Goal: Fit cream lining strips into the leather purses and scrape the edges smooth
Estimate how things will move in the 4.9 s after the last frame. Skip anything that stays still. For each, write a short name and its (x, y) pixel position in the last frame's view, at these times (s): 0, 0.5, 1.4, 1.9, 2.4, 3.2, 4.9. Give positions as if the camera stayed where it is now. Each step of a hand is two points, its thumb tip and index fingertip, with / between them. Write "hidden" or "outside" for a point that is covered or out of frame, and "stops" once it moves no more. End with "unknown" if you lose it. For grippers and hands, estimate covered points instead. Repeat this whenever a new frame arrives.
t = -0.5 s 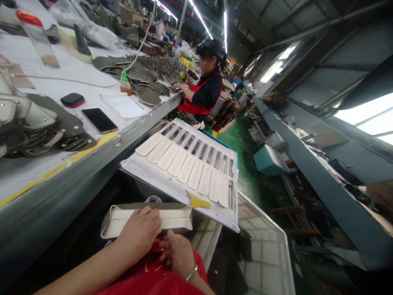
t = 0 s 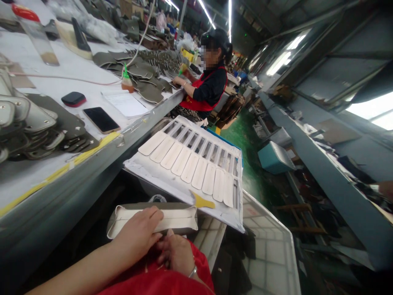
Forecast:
olive leather purse with cream lining: (154, 221) (153, 219) (146, 219) (144, 219) (145, 229) (161, 224) (174, 216)
yellow plastic scraper: (203, 202) (203, 202) (203, 202) (203, 202) (203, 202) (203, 203) (206, 219)
left hand: (156, 230)/(160, 226) (144, 227)/(145, 229) (119, 227)/(121, 231) (111, 228)/(117, 229) (110, 237)/(120, 228) (172, 245)/(178, 215) (204, 196)/(205, 212)

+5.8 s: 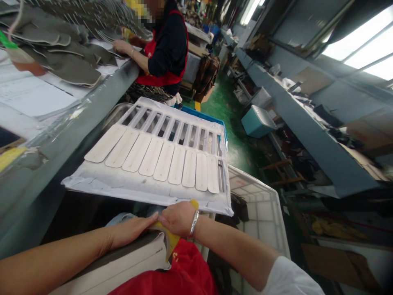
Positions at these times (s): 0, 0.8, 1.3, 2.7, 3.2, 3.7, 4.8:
olive leather purse with cream lining: (112, 267) (106, 274) (108, 290) outside (85, 285) (81, 274) outside
yellow plastic scraper: (173, 230) (175, 238) (185, 253) (182, 273) (169, 261) hidden (183, 220)
left hand: (159, 213)/(160, 235) (162, 230)/(170, 231) (162, 244)/(160, 225) (148, 262)/(161, 235) (145, 256)/(158, 231) (144, 248)/(154, 224) (158, 277)/(159, 236)
right hand: (157, 219)/(166, 220) (157, 226)/(164, 229) (167, 233)/(177, 237) (169, 272)/(175, 263) (166, 262)/(164, 248) unknown

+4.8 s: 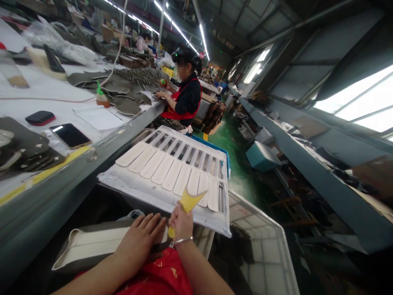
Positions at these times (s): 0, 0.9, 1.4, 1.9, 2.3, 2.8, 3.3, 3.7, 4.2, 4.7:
olive leather purse with cream lining: (111, 243) (112, 240) (110, 240) (114, 239) (118, 237) (113, 230) (123, 235) (121, 224) (122, 234) (122, 239)
yellow plastic scraper: (186, 206) (187, 206) (183, 207) (168, 214) (122, 211) (81, 210) (89, 214) (103, 220) (137, 217) outside
left hand: (161, 250)/(166, 218) (162, 250)/(166, 219) (165, 249)/(166, 219) (153, 257)/(158, 220) (42, 231)/(78, 218) (49, 228)/(76, 224) (67, 246)/(75, 236) (80, 215)/(93, 209) (69, 220)/(93, 218) (79, 230)/(90, 226)
right hand: (179, 199)/(178, 202) (182, 198)/(180, 201) (178, 199)/(177, 202) (162, 208)/(159, 216) (121, 210)/(117, 208) (42, 219)/(68, 213) (48, 227)/(76, 220) (81, 213)/(87, 217) (121, 206)/(136, 212) (55, 294)/outside

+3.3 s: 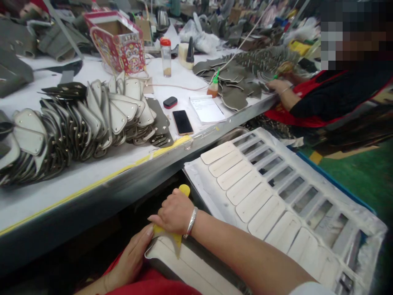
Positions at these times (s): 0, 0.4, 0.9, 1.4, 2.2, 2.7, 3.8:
olive leather purse with cream lining: (189, 270) (196, 269) (192, 281) (189, 287) (185, 285) (180, 282) outside
yellow plastic scraper: (173, 223) (181, 241) (217, 282) outside (183, 214) (168, 209) outside
left hand: (151, 242)/(157, 226) (168, 224)/(176, 218) (160, 225)/(174, 228) (163, 242)/(169, 235) (156, 233)/(172, 227) (157, 232)/(162, 237) (133, 231)/(163, 231)
right hand: (147, 220)/(163, 219) (169, 221)/(170, 223) (205, 253)/(214, 264) outside (174, 200)/(178, 200) (158, 203)/(164, 197) outside

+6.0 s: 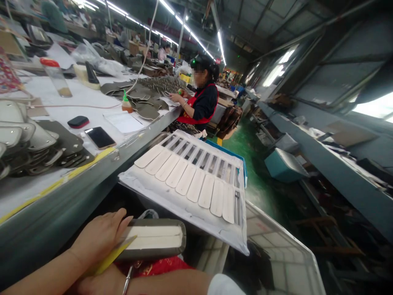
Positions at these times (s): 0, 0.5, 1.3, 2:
olive leather purse with cream lining: (140, 239) (135, 245) (130, 243) (129, 243)
yellow plastic scraper: (117, 271) (141, 273) (192, 199) (206, 207)
left hand: (122, 223)/(126, 221) (129, 220)/(131, 206) (174, 261)/(180, 226) (170, 266)/(178, 224)

